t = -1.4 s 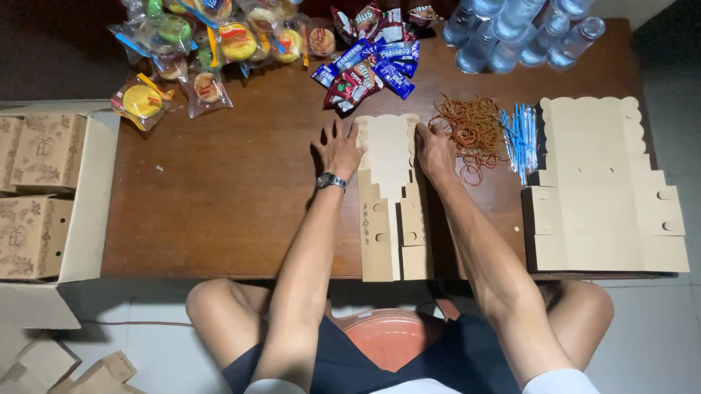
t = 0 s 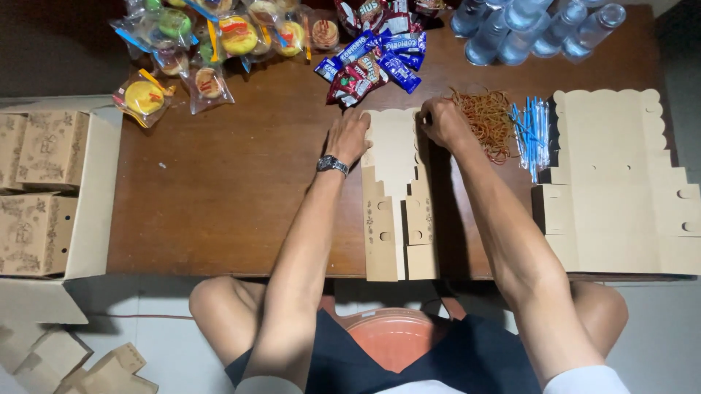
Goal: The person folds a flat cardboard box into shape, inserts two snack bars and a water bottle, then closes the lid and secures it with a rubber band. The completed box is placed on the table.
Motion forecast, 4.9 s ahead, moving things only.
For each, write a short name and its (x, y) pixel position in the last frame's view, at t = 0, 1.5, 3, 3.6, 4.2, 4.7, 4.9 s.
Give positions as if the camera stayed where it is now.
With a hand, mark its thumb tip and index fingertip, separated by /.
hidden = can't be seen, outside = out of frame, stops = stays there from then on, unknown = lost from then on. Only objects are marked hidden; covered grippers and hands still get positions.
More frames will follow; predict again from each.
left hand: (369, 142)/(366, 129) (370, 143)/(368, 129) (370, 143)/(367, 129) (369, 143)/(367, 129) (416, 146)/(412, 127) (385, 148)/(380, 128) (381, 149)/(375, 127)
right hand: (424, 126)/(421, 116) (422, 139)/(416, 126) (433, 144)/(417, 123) (435, 146)/(425, 122) (423, 146)/(424, 123) (432, 143)/(425, 121) (433, 142)/(425, 121)

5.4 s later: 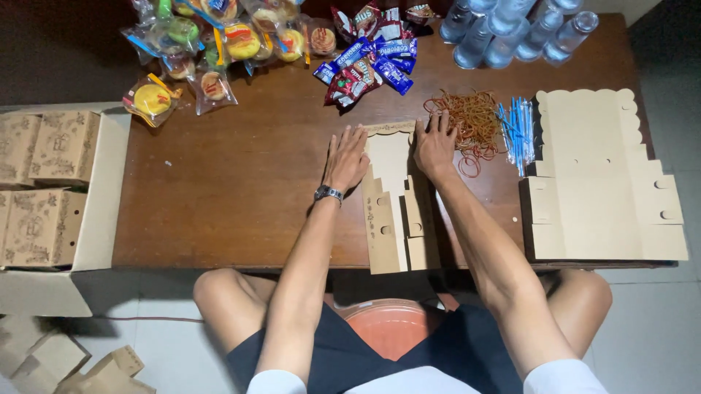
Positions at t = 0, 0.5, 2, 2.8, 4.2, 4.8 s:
left hand: (365, 155)/(366, 130) (364, 190)/(356, 172) (338, 232)/(349, 219) (363, 270)/(347, 224) (361, 219)/(348, 226) (351, 228)/(343, 220)
right hand: (423, 143)/(419, 123) (450, 158)/(449, 152) (448, 231)/(443, 223) (421, 271)/(437, 226) (362, 236)/(363, 232) (369, 227)/(365, 223)

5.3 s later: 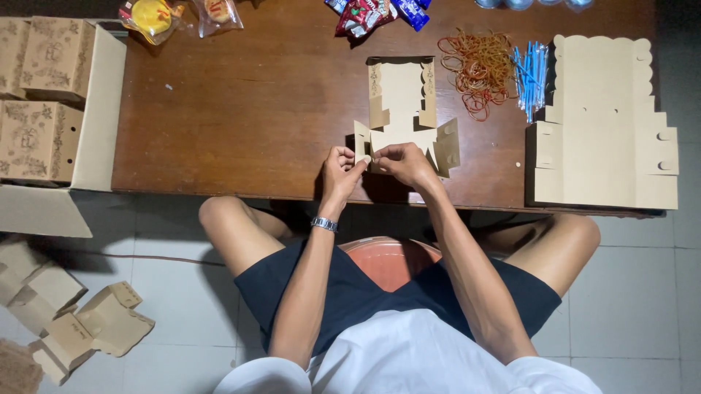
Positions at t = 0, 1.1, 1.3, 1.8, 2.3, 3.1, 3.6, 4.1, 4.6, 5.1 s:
left hand: (366, 161)/(351, 155) (369, 163)/(361, 153) (369, 159)/(361, 151) (372, 163)/(356, 150) (367, 161)/(361, 155) (374, 160)/(367, 157) (390, 147)/(374, 157) (457, 174)/(456, 161) (455, 170)/(457, 156) (455, 170)/(457, 152)
right hand: (375, 163)/(371, 158) (372, 170)/(371, 156) (374, 160)/(372, 153) (374, 161)/(372, 152) (378, 162)/(369, 153) (374, 163)/(367, 154) (437, 148)/(438, 144) (461, 166)/(456, 165) (453, 163)/(455, 167) (450, 168)/(453, 169)

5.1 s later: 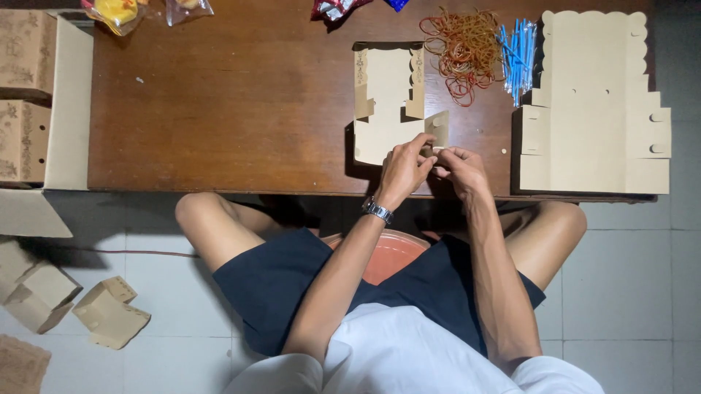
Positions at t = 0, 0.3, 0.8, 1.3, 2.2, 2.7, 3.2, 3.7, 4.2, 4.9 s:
left hand: (435, 160)/(437, 142) (436, 161)/(438, 139) (435, 163)/(437, 140) (435, 163)/(436, 139) (433, 155)/(430, 143) (432, 154)/(430, 143) (433, 152)/(430, 142) (431, 151)/(430, 144) (426, 136)/(422, 137) (383, 119)/(371, 91)
right hand: (433, 157)/(436, 158) (432, 152)/(435, 156) (436, 156)/(439, 157) (435, 154)/(436, 156) (433, 156)/(433, 157) (435, 152)/(436, 155) (435, 151)/(437, 155) (430, 153)/(433, 151) (427, 154)/(436, 150) (405, 119)/(414, 97)

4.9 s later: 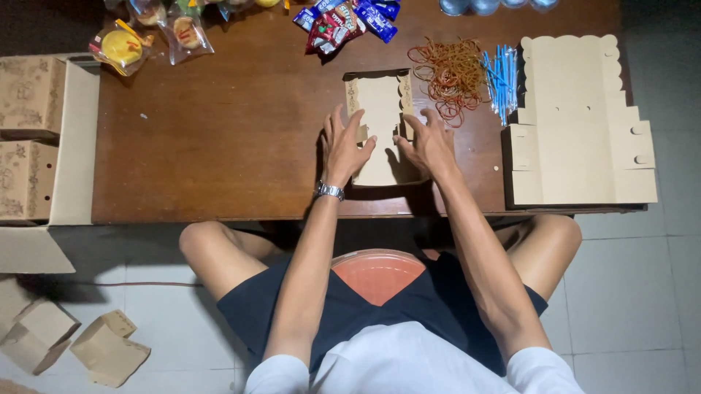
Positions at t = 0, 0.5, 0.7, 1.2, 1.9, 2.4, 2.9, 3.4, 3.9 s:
left hand: (375, 141)/(363, 114) (372, 134)/(360, 140) (365, 132)/(348, 131) (376, 129)/(346, 119) (343, 120)/(348, 123) (349, 151)/(345, 153) (344, 151)/(345, 150) (350, 146)/(349, 148) (353, 146)/(351, 147)
right hand: (397, 139)/(404, 118) (397, 135)/(408, 131) (408, 134)/(420, 123) (403, 136)/(426, 113) (359, 149)/(355, 142) (364, 148)/(360, 147) (362, 147)/(358, 145) (358, 150)/(358, 141) (355, 144)/(356, 139)

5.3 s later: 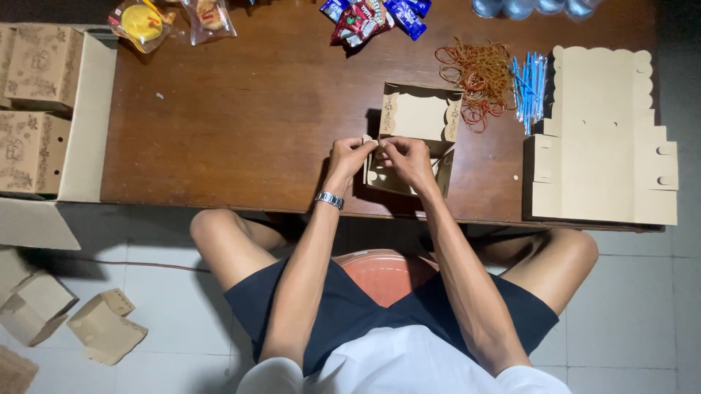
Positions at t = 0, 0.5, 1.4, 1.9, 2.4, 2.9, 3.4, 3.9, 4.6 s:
left hand: (375, 147)/(372, 149) (377, 147)/(371, 148) (376, 144)/(375, 149) (380, 149)/(367, 143) (383, 157)/(376, 139) (377, 152)/(374, 135) (382, 158)/(379, 139) (375, 147)/(378, 149) (376, 147)/(372, 147)
right hand: (379, 145)/(374, 142) (379, 150)/(375, 145) (376, 151)/(378, 146) (384, 152)/(380, 152) (383, 151)/(381, 152) (388, 150)/(384, 151) (384, 155)/(379, 152) (387, 158)/(387, 164) (449, 160)/(454, 158)

